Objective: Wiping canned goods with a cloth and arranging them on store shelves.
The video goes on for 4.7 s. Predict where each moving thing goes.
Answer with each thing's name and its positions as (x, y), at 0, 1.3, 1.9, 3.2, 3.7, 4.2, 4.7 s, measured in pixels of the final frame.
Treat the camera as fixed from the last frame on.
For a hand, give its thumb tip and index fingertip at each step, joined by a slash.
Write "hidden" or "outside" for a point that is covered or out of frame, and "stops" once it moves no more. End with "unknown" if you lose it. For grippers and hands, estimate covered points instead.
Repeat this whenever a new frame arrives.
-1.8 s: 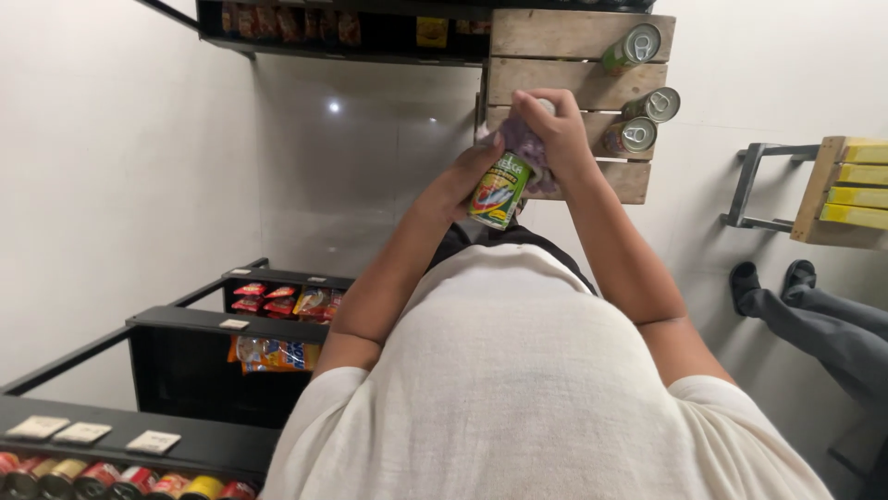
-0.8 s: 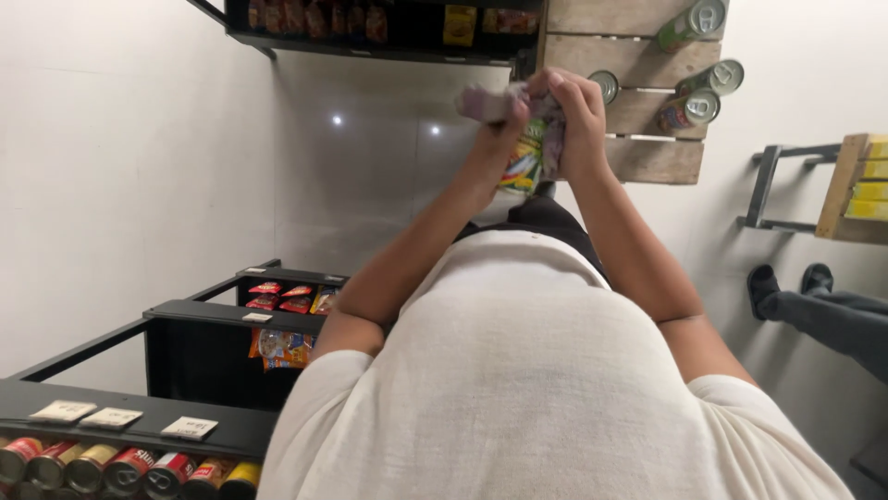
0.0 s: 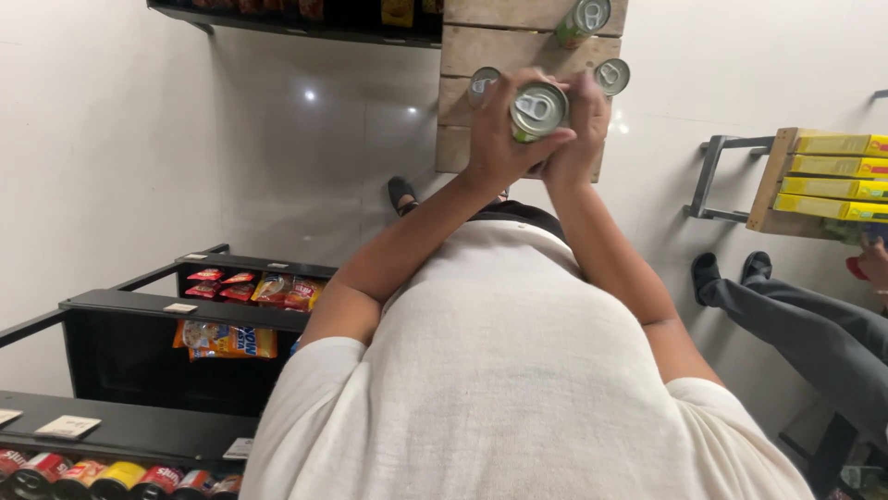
purple cleaning cloth: (583, 92) (647, 47) (644, 18) (515, 70) (592, 64) (616, 65) (643, 59)
green sardine can: (537, 111) (474, 38) stops
green sardine can: (584, 19) (543, 28) (582, 94) (541, 45) (480, 114) (486, 92) (475, 101)
orange and yellow labeled can: (575, 132) (575, 132) (575, 132) (575, 132) (575, 132) (575, 132) (557, 89)
left hand: (580, 139)/(544, 77) (548, 51)/(533, 14) (590, 63)/(596, 64) (549, 50)/(519, 55) (492, 111)/(477, 99) (495, 116)/(484, 74) (560, 117)/(547, 73)
right hand: (591, 84)/(565, 97) (695, 34)/(676, 13) (695, 1)/outside (513, 132)/(512, 93) (596, 50)/(587, 40) (632, 43)/(622, 39) (687, 37)/(666, 21)

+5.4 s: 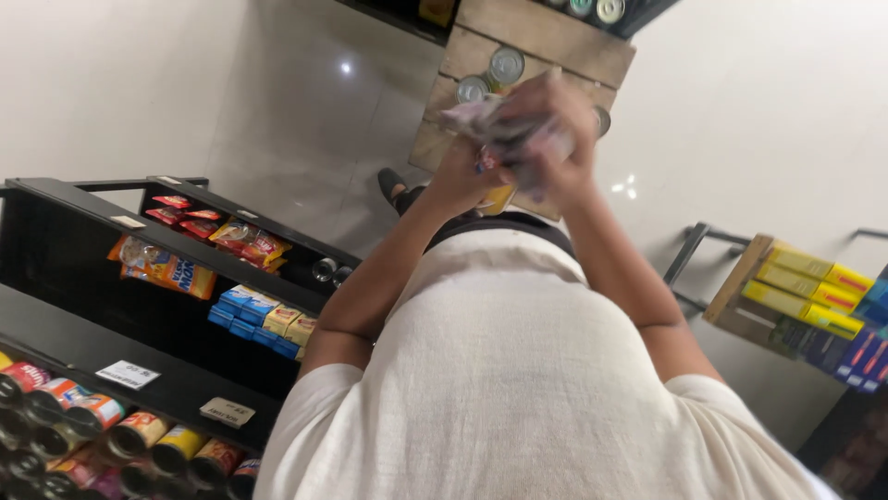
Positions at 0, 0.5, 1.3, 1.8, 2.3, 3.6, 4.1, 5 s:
purple cleaning cloth: (511, 136) (559, 144) (514, 138) (581, 174) (689, 160) (601, 136) (603, 150) (552, 140)
orange and yellow labeled can: (494, 181) (472, 152) (486, 155) (527, 187) (534, 119) (522, 120) stops
green can with red food picture: (599, 121) (599, 121) (599, 121) (599, 121) (599, 121) (566, 176) (561, 159) (460, 137)
left hand: (508, 181)/(504, 125) (449, 117)/(474, 126) (501, 120)/(495, 96) (551, 206)/(551, 152) (536, 145)/(548, 101) (570, 180)/(574, 140) (560, 126)/(577, 140) (439, 115)/(452, 127)
right hand: (537, 137)/(511, 117) (532, 182)/(521, 133) (519, 111)/(497, 87) (616, 151)/(572, 165) (746, 160)/(712, 141) (602, 150)/(595, 165) (615, 121)/(604, 127) (534, 145)/(555, 126)

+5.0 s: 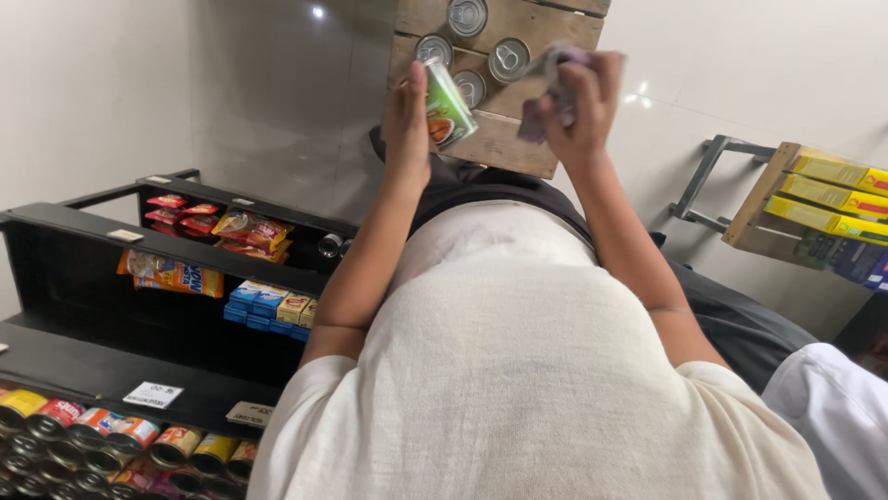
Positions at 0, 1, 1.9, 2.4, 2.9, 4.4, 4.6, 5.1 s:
purple cleaning cloth: (552, 92) (532, 105) stops
green sardine can: (466, 17) (466, 17) (466, 17) (530, 22) (518, 31) (197, 16) outside outside
green sardine can: (433, 50) (433, 50) (433, 50) (433, 50) hidden (135, 77) (92, 55) outside
orange and yellow labeled can: (509, 60) (502, 51) hidden hidden hidden (438, 9) stops
green can with red food picture: (444, 106) (406, 116) (417, 117) (436, 112) stops
left hand: (418, 76)/(437, 85) (355, 90)/(388, 83) (406, 94)/(403, 92) (455, 117)/(417, 80) unknown
right hand: (533, 96)/(555, 71) (511, 64)/(516, 12) (482, 58)/(471, 21) (500, 25)/outside (518, 36)/outside outside outside outside

